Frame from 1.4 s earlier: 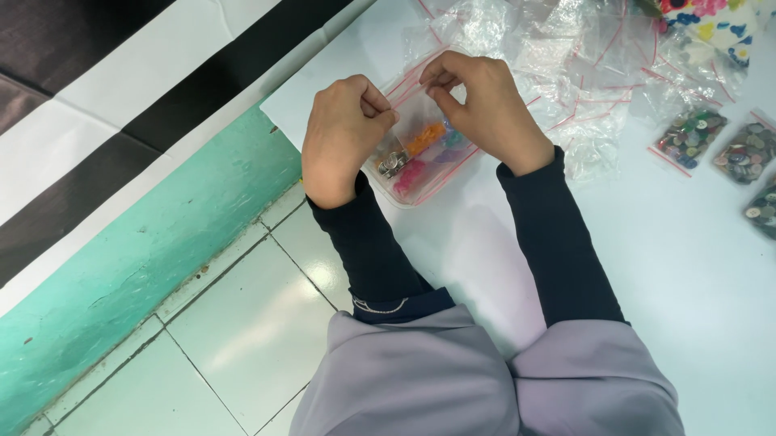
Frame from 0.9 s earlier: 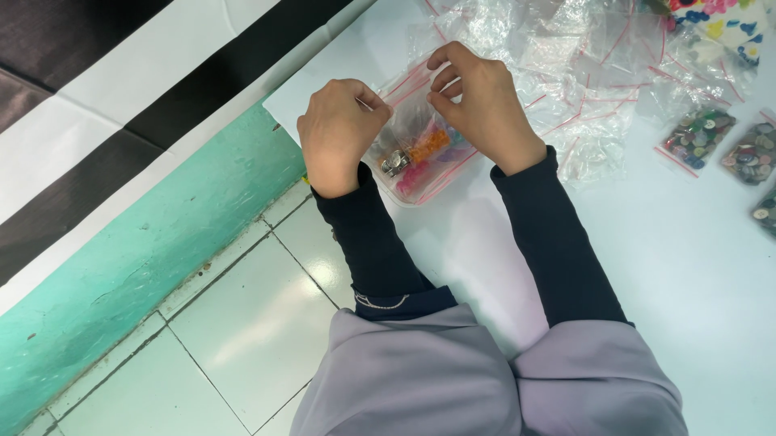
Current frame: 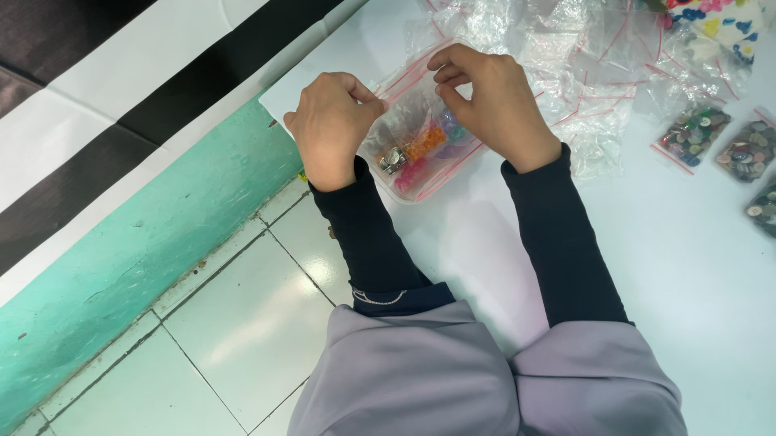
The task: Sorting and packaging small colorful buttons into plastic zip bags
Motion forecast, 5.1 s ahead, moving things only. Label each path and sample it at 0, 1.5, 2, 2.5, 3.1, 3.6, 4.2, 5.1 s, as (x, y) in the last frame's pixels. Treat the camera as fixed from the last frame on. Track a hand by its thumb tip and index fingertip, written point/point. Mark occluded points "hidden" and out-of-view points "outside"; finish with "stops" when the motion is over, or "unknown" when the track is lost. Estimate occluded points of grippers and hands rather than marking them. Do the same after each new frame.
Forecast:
clear zip bag with red seal: (412, 115) (385, 100) stops
left hand: (382, 109)/(373, 117) (623, 261)/(633, 256) outside outside outside outside outside outside
right hand: (444, 87)/(431, 70) (670, 294)/(673, 283) outside outside outside outside outside outside

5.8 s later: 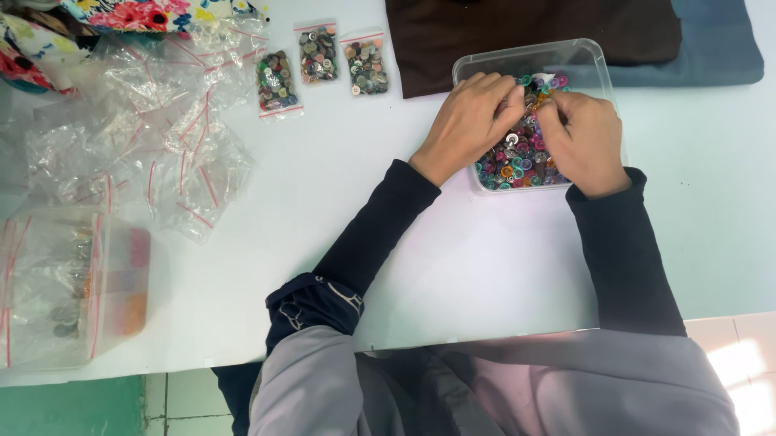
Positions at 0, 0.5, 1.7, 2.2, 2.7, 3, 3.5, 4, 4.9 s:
translucent teal button: hidden (401, 149) (361, 157) stops
left hand: (519, 92)/(495, 114) (409, 154)/(410, 130) (367, 161)/(367, 148) (364, 165)/(368, 152) (368, 168)/(373, 154) (369, 171)/(371, 149) (491, 153)/(494, 142) (492, 156)/(492, 163) (484, 139)/(493, 153)
right hand: (552, 105)/(568, 132) (447, 197)/(429, 184) (403, 158)/(394, 147) (402, 161)/(393, 150) (403, 161)/(396, 150) (402, 163)/(393, 148) (516, 141)/(508, 127) (506, 163)/(504, 156) (518, 163)/(513, 152)

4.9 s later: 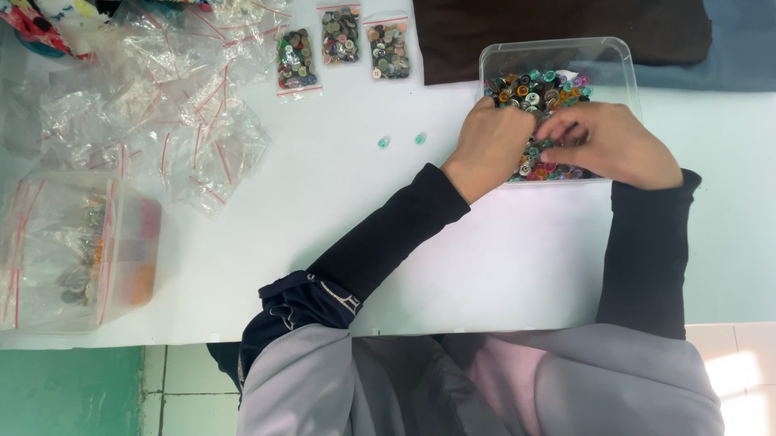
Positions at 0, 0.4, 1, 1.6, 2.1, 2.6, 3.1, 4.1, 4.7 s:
left hand: (506, 134)/(514, 149) (526, 155)/(526, 160) (514, 134)/(519, 143) (517, 104)/(541, 97) (502, 130)/(523, 138) (512, 136)/(516, 140) (553, 94)/(548, 75) (505, 106)/(524, 109) (517, 111)/(523, 130)
right hand: (541, 159)/(537, 147) (535, 166)/(536, 166) (509, 194)/(515, 138) (562, 107)/(547, 102) (569, 122)/(555, 110) (518, 177)/(523, 106) (553, 106)/(552, 66) (558, 113)/(551, 93) (547, 120)/(542, 124)

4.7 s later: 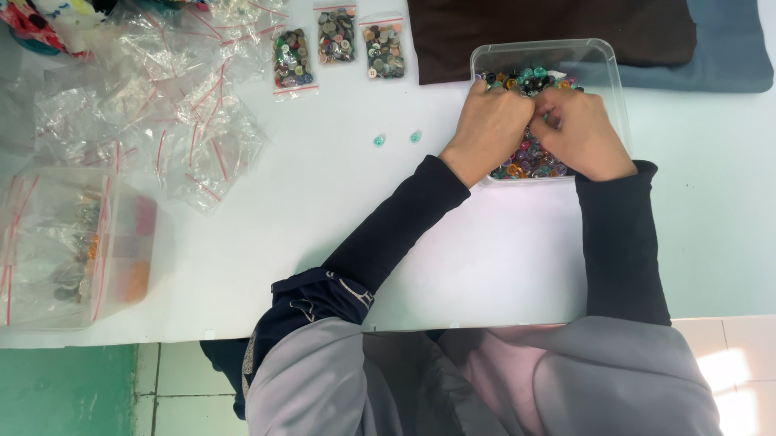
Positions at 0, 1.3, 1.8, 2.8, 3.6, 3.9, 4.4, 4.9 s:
left hand: (508, 111)/(514, 129) (330, 159)/(334, 142) (322, 154)/(331, 144) (514, 151)/(516, 136) (498, 120)/(508, 133) (506, 112)/(514, 119) (505, 120)/(510, 127) (406, 127)/(408, 118)
right hand: (537, 119)/(532, 123) (357, 141)/(350, 140) (353, 144)/(342, 141) (517, 160)/(517, 131) (539, 122)/(523, 115) (544, 119)/(529, 105) (531, 123)/(520, 119) (469, 154)/(476, 142)

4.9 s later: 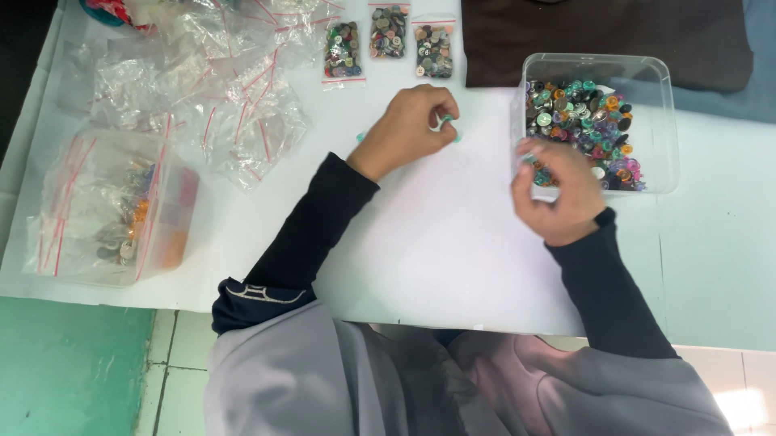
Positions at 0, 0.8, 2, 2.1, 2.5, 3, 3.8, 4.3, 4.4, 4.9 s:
translucent teal button: (446, 120) (423, 147) stops
translucent teal button: (529, 159) (457, 151) (452, 146) stops
left hand: (449, 127)/(452, 118) (412, 140)/(421, 142) (536, 130)/(536, 140) (545, 135)/(540, 132) (535, 128)/(520, 131) (527, 134)/(526, 141) (524, 126)/(544, 117) (548, 145)/(547, 141) (550, 146)/(542, 148) (536, 135)/(534, 153)
right hand: (514, 159)/(523, 147) (461, 157)/(457, 146) (559, 152)/(556, 126) (547, 161)/(551, 128) (544, 159)/(536, 144) (535, 164)/(544, 164) (568, 136)/(555, 147) (577, 123)/(559, 116) (589, 131)/(565, 114) (570, 175)/(568, 164)

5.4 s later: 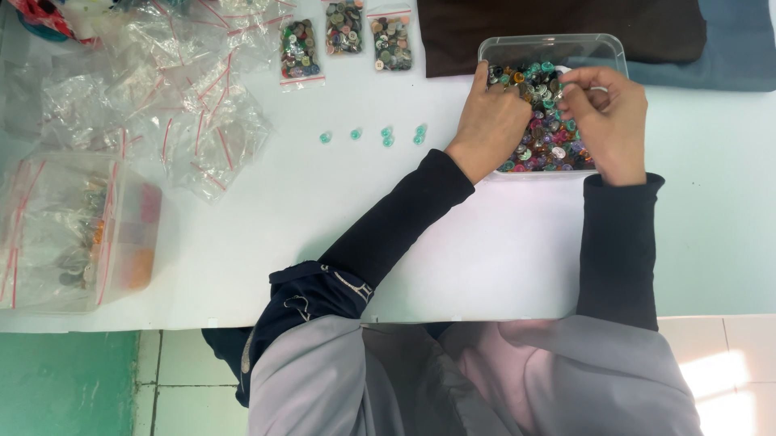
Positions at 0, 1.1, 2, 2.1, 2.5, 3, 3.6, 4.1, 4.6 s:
translucent teal button: hidden (523, 107) (323, 152) (324, 150) stops
translucent teal button: hidden (549, 97) (362, 149) (361, 148) (356, 149) (361, 142) stops
left hand: (511, 108)/(508, 127) (520, 108)/(522, 99) (330, 156)/(328, 146) (329, 155)/(327, 143) (328, 155)/(327, 129) (331, 151)/(328, 132) (413, 119)/(413, 89) (516, 131)/(522, 130) (506, 128)/(517, 136)
right hand: (571, 88)/(560, 80) (540, 101)/(550, 88) (354, 154)/(359, 145) (351, 153)/(359, 143) (354, 151)/(353, 131) (359, 147)/(354, 136) (457, 134)/(436, 133) (536, 138)/(527, 125) (525, 144)/(524, 127)

